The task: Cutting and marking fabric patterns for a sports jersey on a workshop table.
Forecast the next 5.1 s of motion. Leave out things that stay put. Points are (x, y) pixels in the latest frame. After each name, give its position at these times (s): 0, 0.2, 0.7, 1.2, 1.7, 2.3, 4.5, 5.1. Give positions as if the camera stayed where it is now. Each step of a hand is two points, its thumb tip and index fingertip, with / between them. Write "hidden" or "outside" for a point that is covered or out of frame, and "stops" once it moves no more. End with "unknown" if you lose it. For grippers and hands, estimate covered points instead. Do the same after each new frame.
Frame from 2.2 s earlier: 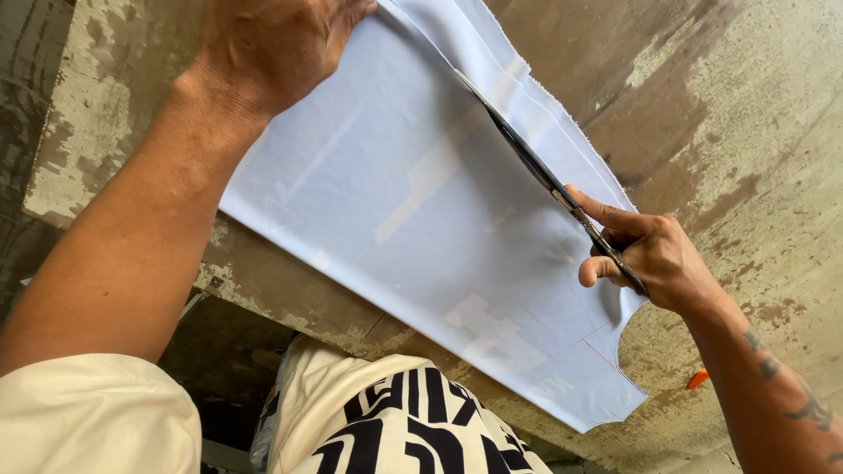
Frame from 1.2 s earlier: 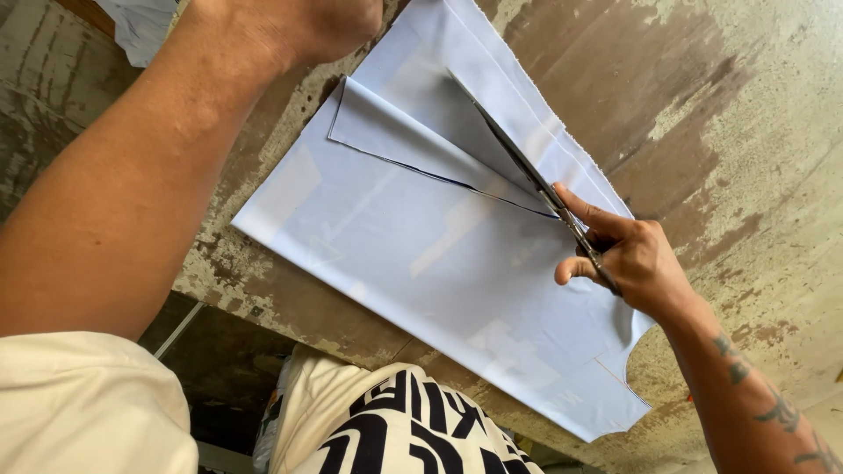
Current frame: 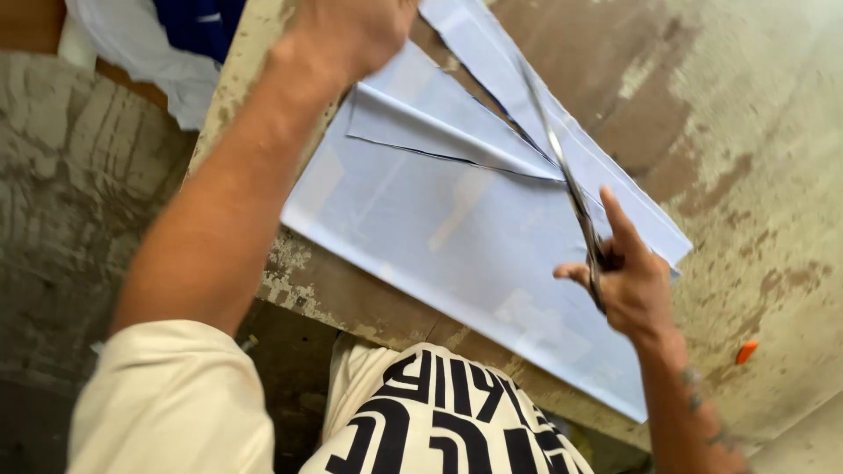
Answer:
large metal tailor's scissors: (574, 198) (676, 331) (726, 439) outside stops
jersey back panel, DUAYAN 14 with pale reverse: (461, 237) (491, 236) (491, 236) (491, 236) (492, 240) (495, 141) (493, 224) (477, 200)
long pale fabric offcut strip: (527, 99) (509, 45) (704, 176) (663, 465) hidden hidden hidden hidden
left hand: (450, 36)/outside (588, 148)/(572, 65) (697, 174)/(712, 169) outside (545, 225)/(560, 178) (603, 96)/(597, 95) (693, 156)/(757, 119) (464, 398)/(456, 390)
right hand: (557, 273)/(609, 192) (617, 374)/(672, 355) (665, 446)/(705, 452) outside/(744, 462) (651, 437)/(674, 430) (695, 345)/(744, 337) (611, 379)/(648, 366) (621, 399)/(625, 396)

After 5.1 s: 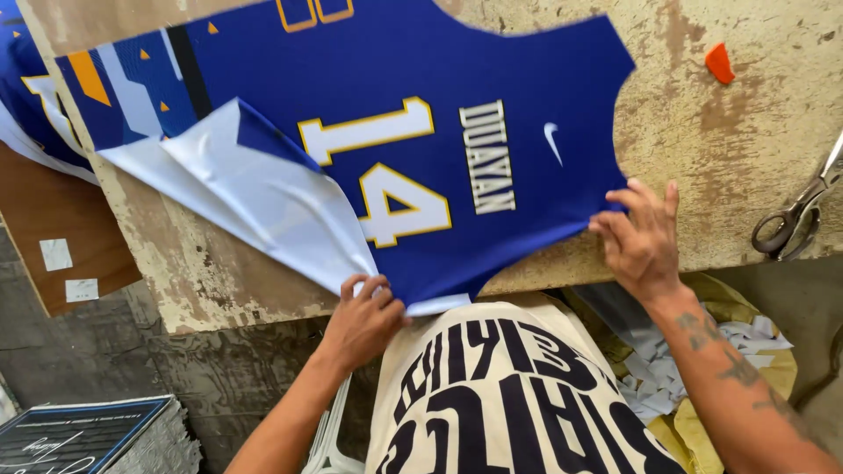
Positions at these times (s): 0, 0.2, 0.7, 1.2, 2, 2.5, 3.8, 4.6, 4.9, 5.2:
jersey back panel, DUAYAN 14 with pale reverse: (382, 158) (397, 200) (402, 172) (409, 151) (414, 151) (416, 156) (424, 157) (551, 175) stops
orange tailor's chalk: (719, 63) (719, 63) (719, 63) (719, 63) (719, 63) (719, 63) (719, 63) (719, 63) (732, 45) (737, 50)
yellow ruler: hidden hidden hidden hidden hidden hidden outside (617, 165) (609, 161) (600, 159)
left hand: (410, 316)/(396, 313) (413, 340)/(398, 339) (390, 115)/(376, 87) (387, 74)/(397, 67) (384, 70)/(381, 60) (384, 64)/(377, 58) (575, 203)/(571, 180) (655, 184)/(601, 146) (644, 178)/(585, 141) (627, 175)/(572, 137)
right hand: (588, 223)/(597, 218) (613, 282)/(612, 277) (604, 165)/(623, 137) (618, 148)/(635, 138) (639, 128)/(655, 130) (619, 205)/(631, 190) outside (715, 63)/(746, 14) (729, 48)/(746, 34) (730, 52)/(748, 34)

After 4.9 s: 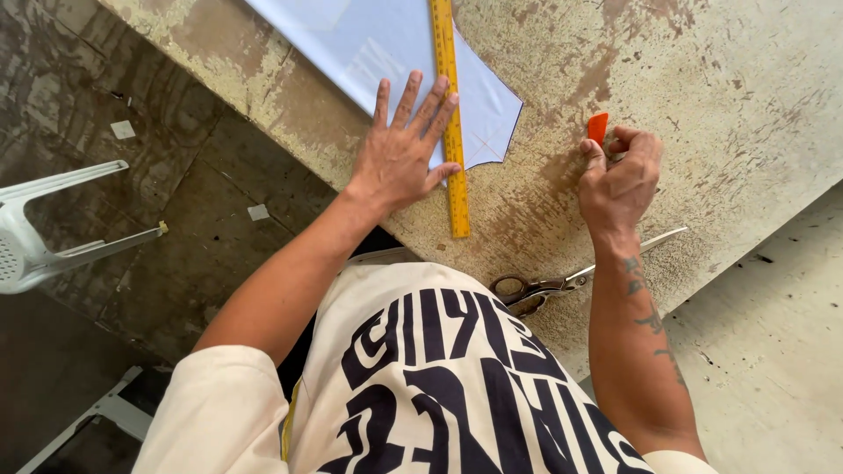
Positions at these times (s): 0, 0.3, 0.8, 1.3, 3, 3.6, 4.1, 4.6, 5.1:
large metal tailor's scissors: (574, 279) (574, 279) (574, 279) (574, 279) (574, 279) (577, 280) (577, 281) (487, 284) (470, 248)
orange tailor's chalk: (597, 128) (595, 132) (593, 150) (542, 121) (460, 75) (616, 125) stops
yellow ruler: (450, 116) (445, 105) (453, 116) (455, 116) (450, 119) (533, 130) (605, 138) stops
left hand: (464, 167)/(455, 92) (457, 154)/(449, 76) (459, 156)/(448, 73) (461, 157)/(450, 71) (460, 157)/(445, 70) (548, 141)/(540, 54) (432, 70)/(400, 2) (431, 152)/(378, 82) (435, 152)/(372, 84)
right hand: (597, 144)/(612, 141) (595, 147)/(613, 141) (591, 151)/(590, 154) (536, 128)/(543, 128) (454, 73)/(465, 92) (499, 283)/(524, 286) (523, 307)/(549, 310) (482, 341)/(494, 291) (452, 301)/(482, 254)

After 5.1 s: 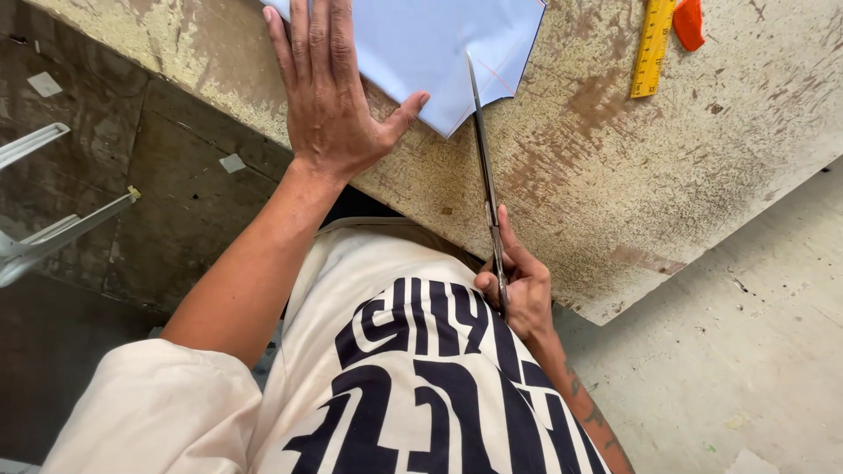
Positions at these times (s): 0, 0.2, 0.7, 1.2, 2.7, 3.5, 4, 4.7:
large metal tailor's scissors: (491, 211) (489, 217) (488, 204) (489, 193) (476, 63) outside outside (458, 251)
jersey back panel, DUAYAN 14 with pale reverse: (415, 46) (415, 46) (415, 46) (415, 46) (415, 46) (415, 46) outside outside
left hand: (435, 88)/(339, 1) (436, 90)/(340, 1) (436, 87)/outside (435, 92)/outside (438, 93)/outside (435, 92)/outside (364, 61)/outside (463, 179)/(515, 90)
right hand: (477, 277)/(504, 211) (471, 286)/(506, 221) (467, 272)/(499, 210) (465, 270)/(504, 207) (442, 188)/(492, 109) (434, 143)/(484, 55) (500, 173)/(556, 67) (394, 295)/(444, 268)

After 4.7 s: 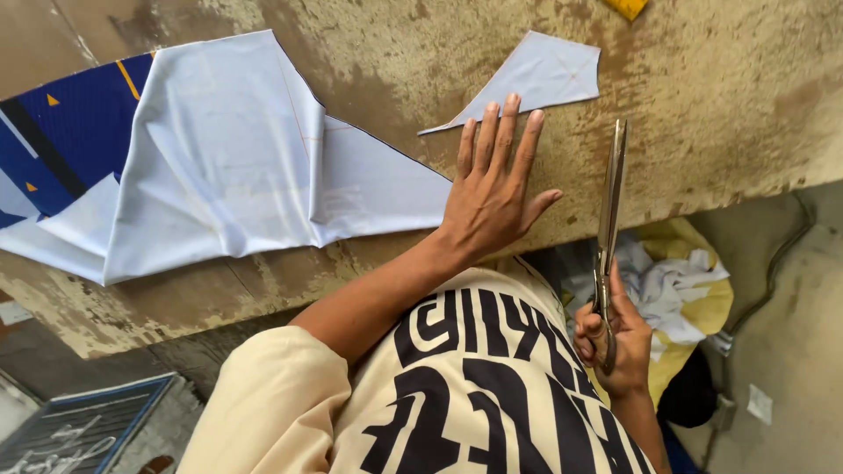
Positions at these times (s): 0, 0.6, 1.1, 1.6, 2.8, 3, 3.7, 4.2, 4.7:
large metal tailor's scissors: (606, 250) (579, 284) (605, 249) (619, 218) (559, 221) (558, 193) (602, 258) (635, 304) (612, 286)
pale tapered fabric piece: (540, 76) (540, 76) (534, 68) (524, 79) (535, 73) (539, 70) (567, 106) (567, 106) (560, 113)
left hand: (562, 193)/(538, 117) (455, 187)/(435, 142) (555, 148)/(561, 95) (562, 144)/(563, 93) (572, 142)/(571, 83) (571, 136)/(573, 78) (549, 157)/(561, 116) (546, 223)/(553, 202) (574, 210)/(566, 208)
right hand: (588, 316)/(613, 261) (571, 337)/(588, 283) (624, 286)/(617, 251) (602, 283)/(636, 218) (576, 252)/(572, 224) (523, 244)/(575, 205) (605, 299)/(607, 262) (631, 362)/(642, 303) (635, 344)/(617, 292)

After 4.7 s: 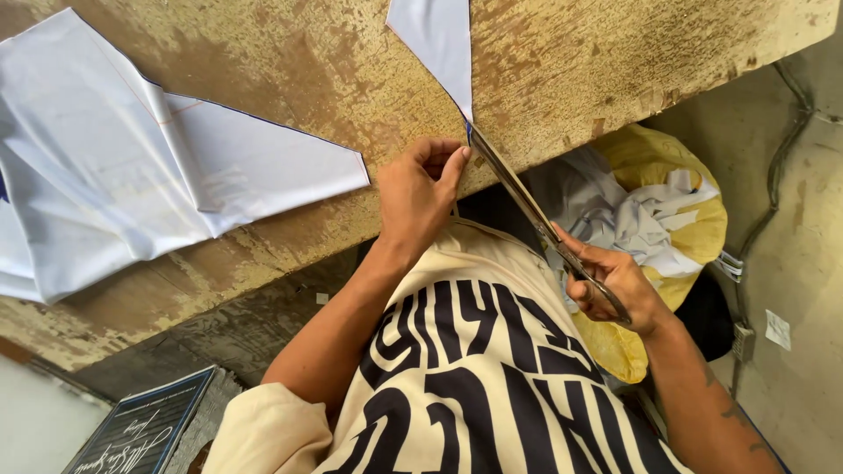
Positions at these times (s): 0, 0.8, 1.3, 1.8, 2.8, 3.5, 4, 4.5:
large metal tailor's scissors: (545, 230) (605, 223) (681, 68) outside outside stops
jersey back panel, DUAYAN 14 with pale reverse: (112, 165) (112, 165) (112, 165) (112, 165) outside hidden hidden hidden
pale tapered fabric piece: (437, 39) (433, 10) outside outside stops
tiny fabric snippet: (469, 136) (465, 165) stops
left hand: (471, 153)/(465, 152) (410, 88)/(382, 76) outside outside outside outside outside outside
right hand: (569, 293)/(554, 236) (621, 287)/(609, 218) (652, 146)/(713, 76) outside (160, 9)/outside outside (39, 17)/outside outside

